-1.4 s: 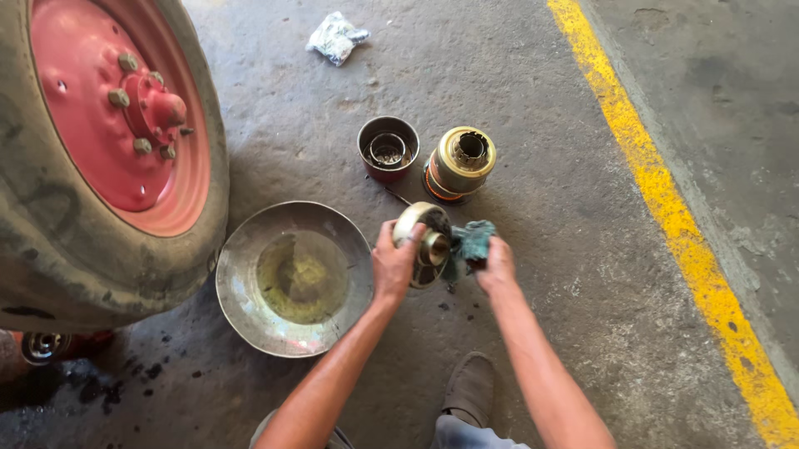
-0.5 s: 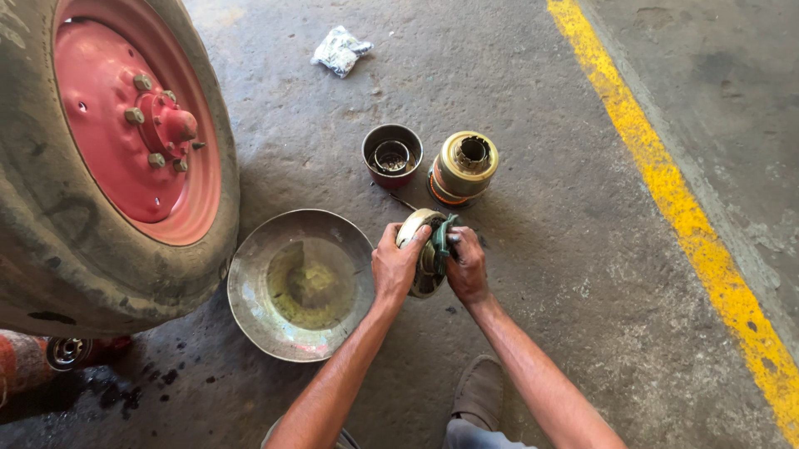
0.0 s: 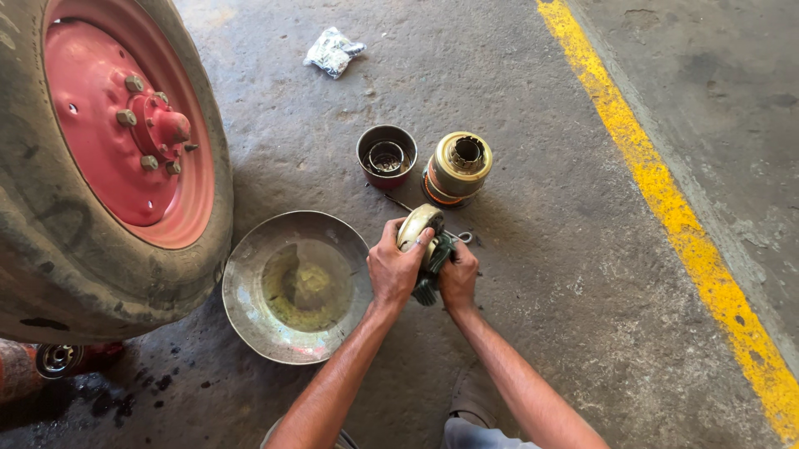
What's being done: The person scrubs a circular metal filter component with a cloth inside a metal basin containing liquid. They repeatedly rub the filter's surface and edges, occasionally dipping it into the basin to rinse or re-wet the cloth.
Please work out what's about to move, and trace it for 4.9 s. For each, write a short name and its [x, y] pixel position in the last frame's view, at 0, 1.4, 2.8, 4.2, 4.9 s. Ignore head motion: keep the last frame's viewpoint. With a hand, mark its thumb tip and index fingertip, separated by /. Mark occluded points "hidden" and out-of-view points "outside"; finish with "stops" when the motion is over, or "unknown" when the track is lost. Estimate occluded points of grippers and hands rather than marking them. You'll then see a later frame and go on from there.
round metal mesh filter disc: [422, 237] [404, 233] [413, 259] [405, 254] [405, 256]
green striped rag: [434, 264] [451, 256] [465, 270] [470, 262] [459, 267]
left hand: [430, 229]/[409, 221] [405, 219]/[388, 212] [407, 230]/[400, 234] [382, 223]/[391, 227] [383, 226]/[389, 231]
right hand: [438, 243]/[437, 243] [447, 252]/[448, 238] [444, 243]/[450, 229] [483, 242]/[479, 236] [476, 231]/[473, 232]

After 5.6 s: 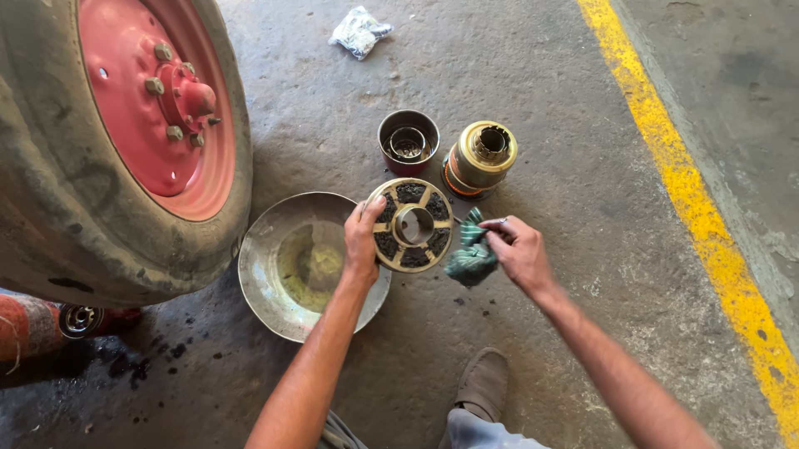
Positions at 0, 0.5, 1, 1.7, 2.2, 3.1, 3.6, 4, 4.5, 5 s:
round metal mesh filter disc: [411, 224] [415, 213] [441, 250] [456, 274] [460, 282] [452, 280] [442, 274] [371, 238] [313, 267] [321, 270]
green striped rag: [471, 252] [410, 282] hidden hidden [411, 319] hidden hidden [493, 241] stops
left hand: [379, 199]/[388, 200] [385, 203]/[388, 197] [396, 211]/[429, 206] [431, 230]/[452, 231] [444, 233]/[457, 243] [437, 239]/[451, 239] [423, 234]/[436, 236] [357, 208]/[357, 214] [337, 251]/[312, 240] [324, 218]/[307, 199]
right hand: [489, 233]/[482, 226] [425, 272]/[419, 262] [474, 252]/[462, 238] [457, 275]/[445, 244] [460, 273]/[446, 241] [464, 279]/[443, 241] [466, 264]/[460, 238] [535, 238]/[550, 225] [502, 272]/[503, 259] [418, 214]/[421, 201]

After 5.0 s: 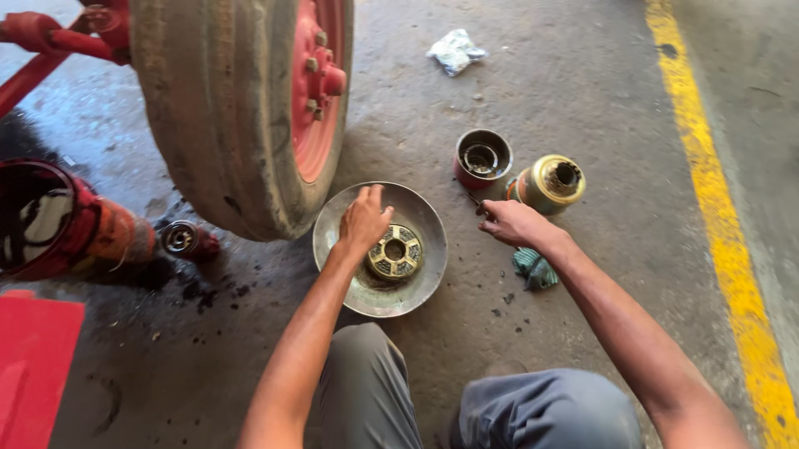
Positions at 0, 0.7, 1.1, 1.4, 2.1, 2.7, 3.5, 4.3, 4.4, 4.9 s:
clear plastic bag of rags: [456, 52] [456, 52] [456, 52] [426, 21] [470, 65] [589, 188] [464, 183] [483, 207] [486, 205] [513, 286]
left hand: [392, 209]/[380, 188] [367, 208]/[362, 192] [376, 213]/[375, 196] [383, 218]/[382, 201] [439, 121]/[438, 119] [551, 198]/[559, 183] [439, 205]/[440, 197] [446, 169]/[458, 171] [468, 182]/[479, 185] [404, 120]/[417, 117]
right hand: [481, 226]/[485, 214] [440, 134]/[441, 127] [435, 104]/[433, 94] [433, 85]/[436, 81] [486, 106]/[481, 109] [588, 202]/[574, 201] [456, 180]/[440, 177] [492, 231]/[481, 226] [489, 223]/[475, 213] [492, 292]/[478, 273]

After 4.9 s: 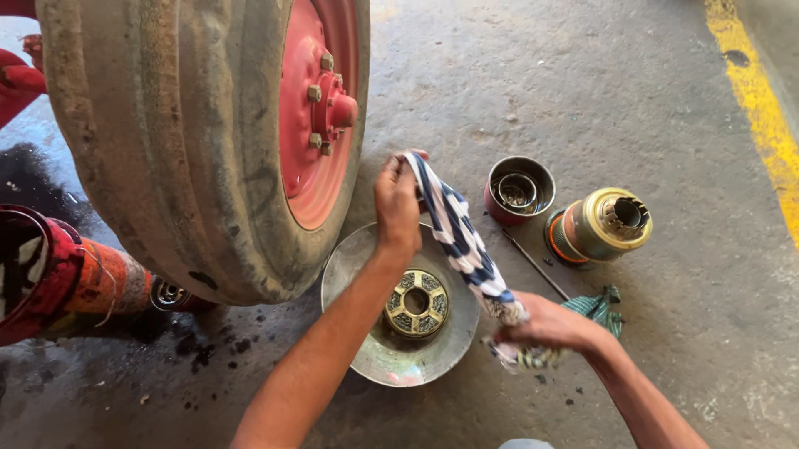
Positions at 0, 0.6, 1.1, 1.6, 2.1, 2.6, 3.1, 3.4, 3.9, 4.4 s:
round metal mesh filter disc: [416, 303] [416, 303] [416, 303] [416, 303] [413, 291] [388, 273] [480, 196] [505, 181] [521, 183] [520, 182]
clear plastic bag of rags: [524, 347] [569, 339] [763, 303] [655, 381] stops
blue and white striped cloth: [459, 234] [525, 199] [713, 259] [631, 307] stops
small white cloth: hidden [473, 265] [444, 260] [472, 272] [478, 268] [439, 287] [444, 299] [444, 299] [444, 299] [430, 299]
brass filter housing: [613, 223] [613, 223] [613, 223] [613, 223] [613, 223] [613, 223] [613, 223] [613, 223] [616, 227] [601, 249]
left hand: [405, 151]/[420, 147] [492, 136]/[515, 130] [467, 156]/[464, 143] [470, 174]/[481, 172] [419, 336]/[430, 291] [397, 267]/[378, 246] [499, 233]/[503, 190] [507, 211]/[526, 183] [530, 225]/[527, 193] [568, 277]/[553, 227]
right hand: [505, 340]/[490, 315] [567, 314]/[567, 306] [742, 287]/[755, 303] [479, 257]/[454, 250] [495, 249]/[484, 252] [431, 306]/[444, 289] [554, 259]/[557, 250] [626, 218]/[660, 219] [637, 228]/[630, 233] [681, 220]/[671, 216]

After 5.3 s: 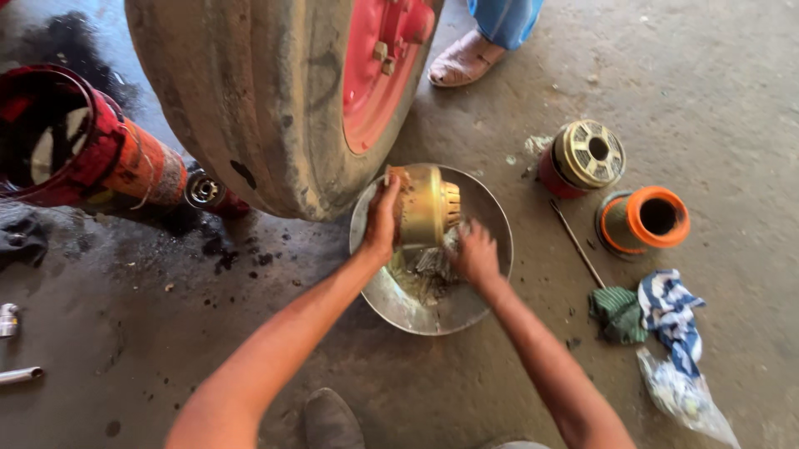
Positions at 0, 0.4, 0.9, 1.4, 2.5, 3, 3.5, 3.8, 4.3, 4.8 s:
small white cloth: [447, 253] [459, 252] [449, 245] [458, 229] [463, 257] [433, 204] [453, 208] [457, 201] [460, 193] [442, 272]
brass filter housing: [422, 206] [426, 217] [429, 242] [456, 258] [424, 224] [420, 225] [420, 225] [420, 225] [420, 225] [422, 217]
left hand: [393, 179]/[406, 175] [398, 206]/[415, 200] [426, 221]/[436, 236] [438, 223]/[437, 253] [442, 256]/[440, 252] [419, 203]/[427, 199] [455, 219]/[457, 209] [457, 210]/[448, 193] [458, 183]/[454, 164] [398, 216]/[398, 215]
right hand: [448, 250]/[459, 228] [464, 266]/[463, 246] [434, 205]/[441, 200] [460, 214]/[454, 221] [458, 245]/[457, 235] [446, 169]/[437, 177] [474, 172]/[456, 170] [481, 177]/[451, 175] [465, 218]/[463, 204] [448, 271]/[456, 232]

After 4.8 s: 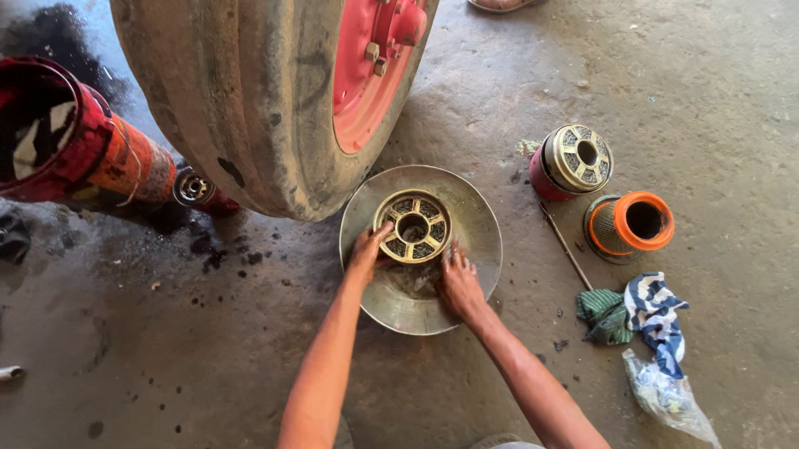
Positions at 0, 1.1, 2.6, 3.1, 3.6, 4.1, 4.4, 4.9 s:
small white cloth: [431, 282] [474, 287] [475, 261] [437, 261] [438, 262] [460, 264] [471, 229] [464, 235]
brass filter housing: [412, 227] [445, 226] [454, 254] [457, 256] [455, 252] [456, 251] [465, 248] [455, 249]
left hand: [388, 225]/[388, 225] [417, 210]/[417, 209] [436, 229]/[438, 228] [436, 232]/[431, 235] [442, 227]/[430, 227] [455, 226]/[433, 215] [464, 219]/[444, 217] [460, 210]/[445, 214]
right hand: [438, 281]/[446, 242] [529, 284]/[542, 266] [469, 243]/[473, 234] [443, 268]/[444, 256] [437, 280]/[443, 265] [473, 269]/[479, 265] [457, 250]/[465, 233] [472, 244]/[475, 246]

